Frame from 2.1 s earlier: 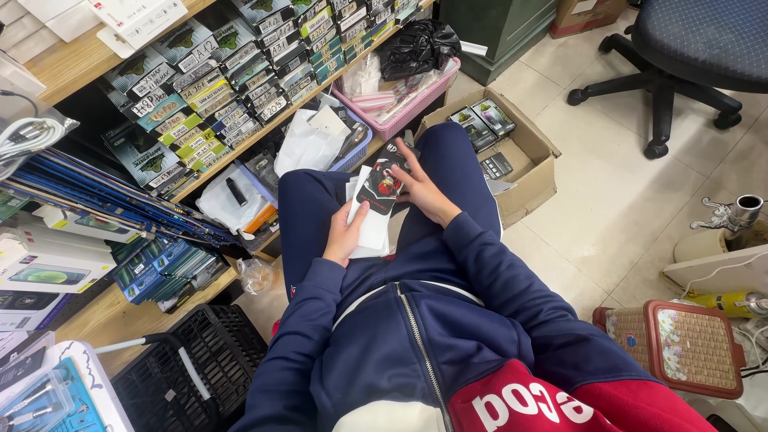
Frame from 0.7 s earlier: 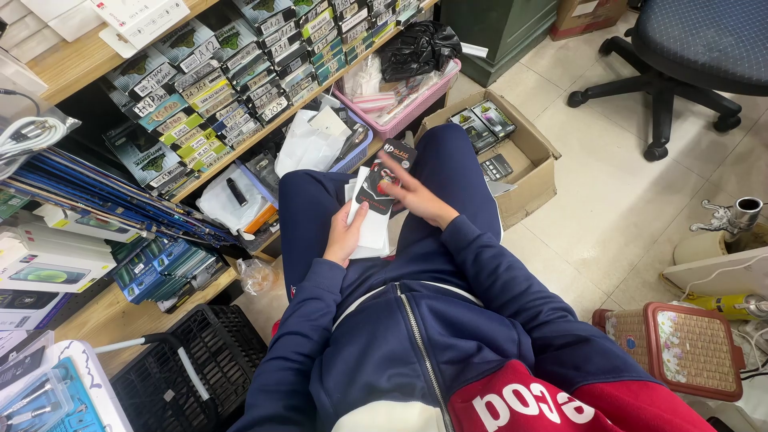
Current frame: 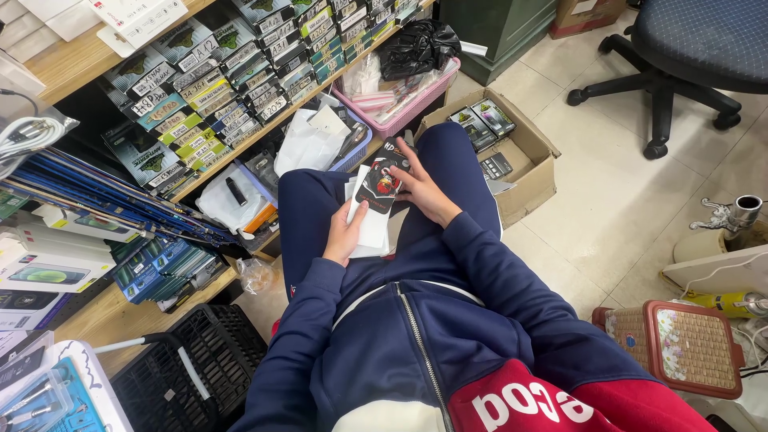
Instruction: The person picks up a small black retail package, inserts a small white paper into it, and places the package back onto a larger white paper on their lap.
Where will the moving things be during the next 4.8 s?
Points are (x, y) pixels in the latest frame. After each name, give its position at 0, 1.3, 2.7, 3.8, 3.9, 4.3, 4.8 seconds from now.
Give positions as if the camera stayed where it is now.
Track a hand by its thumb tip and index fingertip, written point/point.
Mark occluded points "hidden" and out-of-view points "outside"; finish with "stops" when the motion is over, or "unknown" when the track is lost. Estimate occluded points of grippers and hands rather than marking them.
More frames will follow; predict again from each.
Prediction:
right hand: (389, 167)/(396, 136) (369, 209)/(358, 177) (386, 171)/(394, 138) (375, 182)/(373, 150) (366, 207)/(352, 179) (382, 172)/(380, 148) (367, 204)/(354, 195)

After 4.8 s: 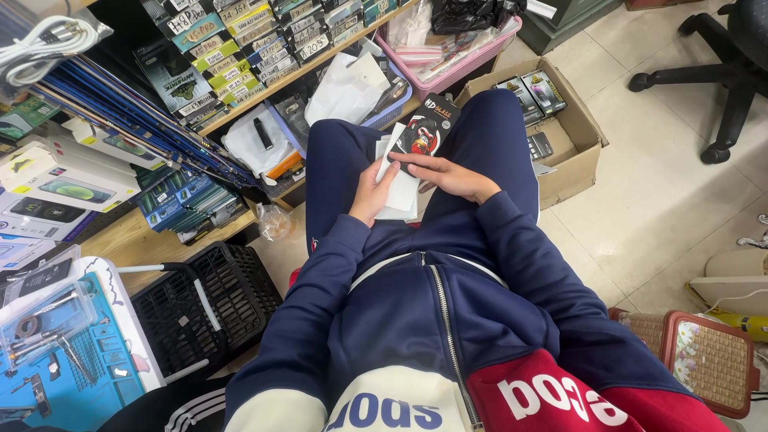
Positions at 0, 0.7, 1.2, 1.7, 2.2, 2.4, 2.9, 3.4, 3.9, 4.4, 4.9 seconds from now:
black screen protector package: (425, 133) (424, 134) (426, 140) (419, 129) (412, 129) (409, 129) (418, 134) (428, 135) (424, 141) (447, 112) (436, 119)
white paper sleeve: (390, 150) (389, 151) (393, 152) (384, 149) (380, 147) (379, 147) (388, 150) (399, 150) (393, 163) (405, 195) (403, 191)
right hand: (406, 167)/(392, 155) (408, 164)/(399, 138) (437, 125)/(456, 94) (409, 160)/(397, 149) (431, 132)/(449, 96) (418, 149)/(415, 119) (435, 132)/(445, 103) (428, 137)/(428, 132) (420, 144)/(421, 141) (451, 124)/(450, 115) (438, 130)/(437, 123)

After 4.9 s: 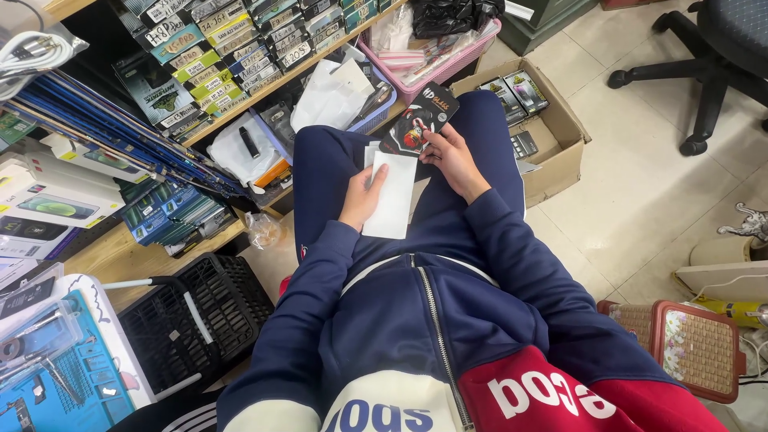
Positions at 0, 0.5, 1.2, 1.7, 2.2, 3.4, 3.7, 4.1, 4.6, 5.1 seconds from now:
black screen protector package: (420, 122) (415, 139) (399, 151) hidden hidden hidden hidden hidden hidden hidden
white paper sleeve: (390, 194) (391, 200) (390, 199) (389, 196) (546, 97) (524, 162) stops
white paper sleeve: hidden hidden hidden hidden (385, 181) (386, 185) (388, 185) (396, 174) (401, 178) (403, 179)
left hand: (388, 164)/(393, 173) (396, 170)/(399, 173) (392, 169)/(397, 176) (387, 163)/(395, 169) (376, 160)/(397, 161) (380, 175)/(394, 168) (390, 177)/(394, 164) (389, 171)/(382, 153) (402, 175)/(401, 175) (406, 179)/(403, 179)
right hand: (423, 133)/(422, 127) (428, 133)/(439, 104) (409, 152)/(403, 130) (404, 164)/(397, 156) (574, 116)/(577, 112) (522, 107)/(520, 107) (433, 123)/(432, 116) (413, 143)/(414, 132) (417, 138)/(415, 142) (417, 139)/(415, 141)

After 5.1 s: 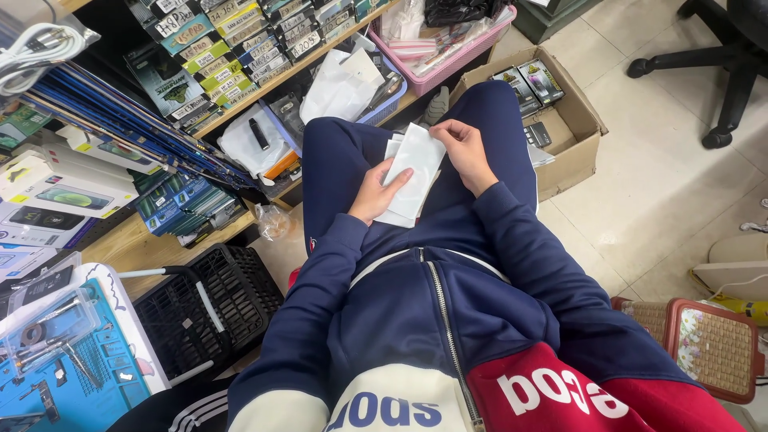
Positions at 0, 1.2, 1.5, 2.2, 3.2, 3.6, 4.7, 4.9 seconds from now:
black screen protector package: hidden hidden hidden hidden (462, 101) (441, 122) (423, 131) (427, 140)
white paper sleeve: (414, 172) (412, 173) (412, 172) (415, 172) (411, 167) (399, 160) (389, 147) (396, 148)
left hand: (417, 171)/(414, 171) (417, 169)/(414, 168) (417, 169)/(414, 168) (418, 171)/(416, 171) (409, 166)/(407, 165) (399, 156)/(399, 153) (396, 157)/(403, 155) (403, 161)/(411, 159)
right hand: (429, 130)/(426, 132) (419, 137)/(416, 128) (424, 134)/(420, 126) (428, 128)/(424, 121) (477, 96)/(467, 101) (449, 106)/(446, 116) (414, 149)/(400, 139) (437, 122)/(443, 92)

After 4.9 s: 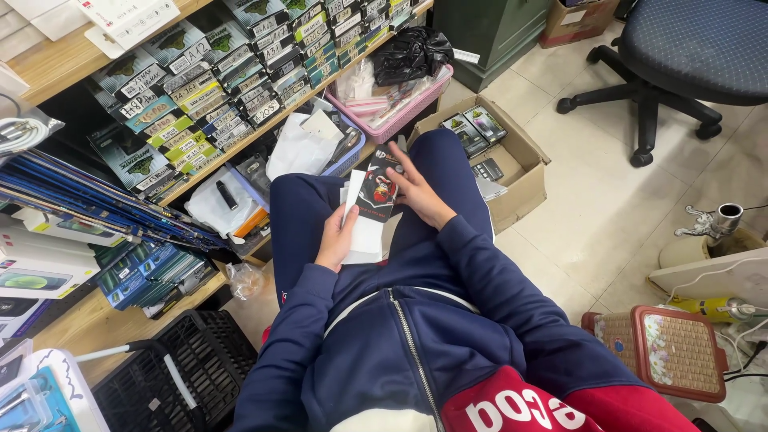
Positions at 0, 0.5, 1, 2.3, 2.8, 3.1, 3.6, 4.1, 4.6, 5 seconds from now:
black screen protector package: (380, 185) (376, 177) (383, 185) (375, 177) (375, 184) (369, 176) (377, 181) (360, 173) (370, 179) (362, 175)
white paper sleeve: (353, 196) (346, 195) (355, 195) (346, 194) (349, 195) (342, 194) (348, 194) (335, 193) (342, 193) (335, 193)
left hand: (360, 206)/(368, 204) (353, 204)/(360, 198) (363, 207)/(371, 204) (353, 205)/(360, 201) (356, 205)/(362, 201) (349, 205)/(356, 200) (355, 204)/(361, 200) (342, 202)/(346, 197) (350, 203)/(355, 198) (344, 201)/(348, 196)
right hand: (387, 169)/(389, 142) (365, 219)/(351, 202) (383, 173)/(389, 142) (364, 213)/(352, 199) (374, 178)/(376, 147) (363, 222)/(347, 201) (383, 173)/(394, 140) (360, 217)/(349, 209) (381, 174)/(378, 153) (373, 188)/(367, 165)

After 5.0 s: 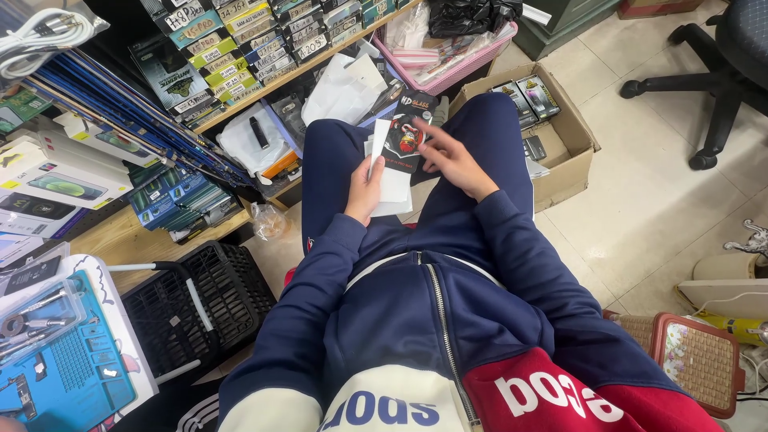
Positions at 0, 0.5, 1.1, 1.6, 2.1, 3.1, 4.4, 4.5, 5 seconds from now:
black screen protector package: (409, 132) (410, 128) (417, 132) (428, 146) (424, 135) (420, 132) (422, 139) (422, 139) (405, 127)
white paper sleeve: (378, 146) (379, 145) (383, 147) (397, 151) (389, 149) (386, 147) (390, 150) (390, 150) (375, 146)
left hand: (386, 157)/(390, 152) (385, 157)/(390, 152) (388, 160)/(396, 159) (401, 164)/(409, 165) (393, 159)/(403, 160) (390, 160)/(399, 160) (395, 163)/(401, 157) (395, 162)/(401, 158) (382, 156)/(389, 155)
right hand: (420, 147)/(417, 122) (413, 159)/(404, 143) (403, 184)/(388, 157) (434, 129)/(444, 96) (405, 184)/(391, 158) (409, 163)/(398, 149) (434, 129)/(443, 98) (436, 128)/(452, 95) (406, 178)/(395, 172)

